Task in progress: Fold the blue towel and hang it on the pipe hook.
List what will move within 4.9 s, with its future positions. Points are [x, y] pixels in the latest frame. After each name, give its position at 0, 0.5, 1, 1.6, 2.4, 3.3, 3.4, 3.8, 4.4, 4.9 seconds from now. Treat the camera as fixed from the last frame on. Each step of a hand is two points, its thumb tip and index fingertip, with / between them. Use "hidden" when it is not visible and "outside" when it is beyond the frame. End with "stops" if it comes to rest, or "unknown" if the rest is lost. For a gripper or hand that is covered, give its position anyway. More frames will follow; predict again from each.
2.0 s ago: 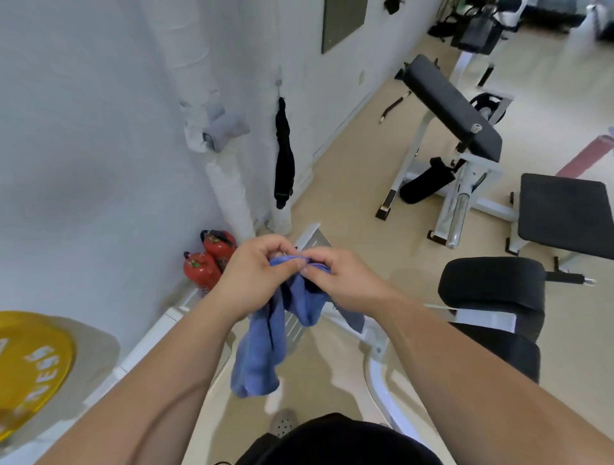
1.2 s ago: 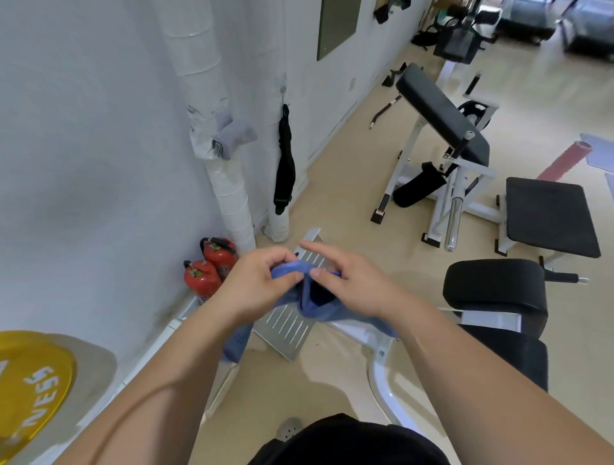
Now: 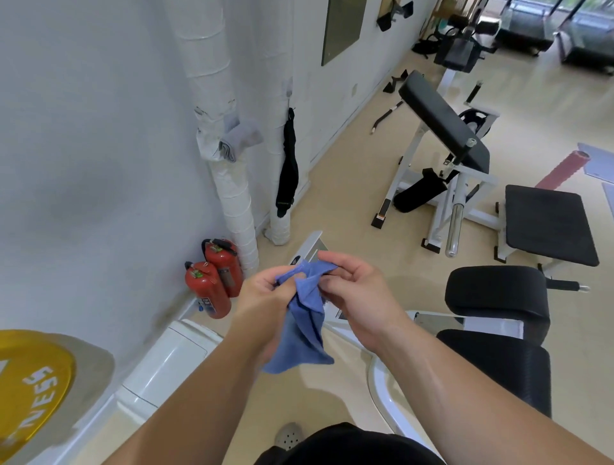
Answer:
blue towel: [303, 316] [306, 312] [301, 323] [289, 299] [311, 285] [307, 322] [302, 318] [298, 327] [287, 321] [294, 298]
left hand: [306, 277]/[309, 281] [292, 278]/[312, 288] [307, 277]/[322, 274] [256, 239]/[269, 247] [220, 260]/[239, 262] [294, 297]/[309, 291] [292, 295]/[309, 290] [287, 288]/[305, 282] [279, 279]/[294, 283] [253, 263]/[267, 270]
right hand: [317, 280]/[317, 258] [303, 287]/[322, 292] [309, 284]/[330, 288] [334, 326]/[344, 315] [392, 258]/[392, 239] [307, 290]/[309, 296] [303, 293]/[297, 295] [297, 296]/[288, 297] [318, 297]/[304, 284] [320, 263]/[338, 261]

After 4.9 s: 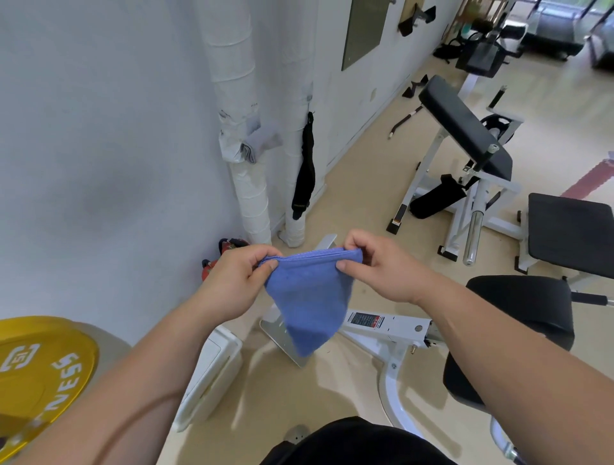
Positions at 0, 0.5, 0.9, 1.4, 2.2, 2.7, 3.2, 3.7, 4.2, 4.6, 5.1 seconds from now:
blue towel: [311, 295] [348, 282] [383, 237] [396, 189] [408, 218] [425, 196] [425, 201] [387, 186] [320, 143] [320, 88] outside
left hand: [272, 259]/[286, 266] [347, 247]/[368, 216] [363, 200]/[401, 199] [380, 155]/[401, 133] [356, 206]/[358, 183] [431, 199]/[419, 178] [406, 201]/[425, 178] [380, 177]/[346, 172] [290, 145]/[292, 123] [309, 114]/[299, 71] [333, 3]/outside
right hand: [338, 262]/[356, 261] [367, 226]/[369, 203] [407, 218]/[420, 210] [415, 229]/[400, 212] [444, 217]/[441, 203] [423, 190]/[423, 171] [432, 190]/[422, 164] [394, 162]/[393, 140] [342, 137]/[333, 131] [332, 107]/[326, 66] [354, 4]/outside

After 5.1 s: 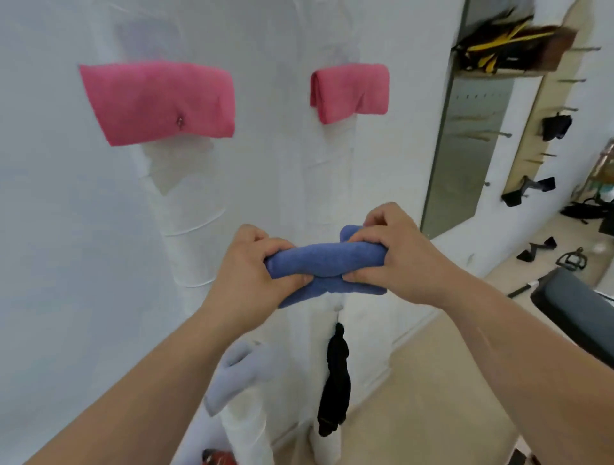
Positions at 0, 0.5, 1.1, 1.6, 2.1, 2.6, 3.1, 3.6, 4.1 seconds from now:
blue towel: [327, 267] [432, 114] outside outside outside outside outside outside outside
left hand: [308, 273]/[304, 263] [403, 110]/[411, 78] outside outside outside outside outside outside outside
right hand: [345, 273]/[343, 254] [446, 105]/[446, 78] outside outside outside outside outside outside outside

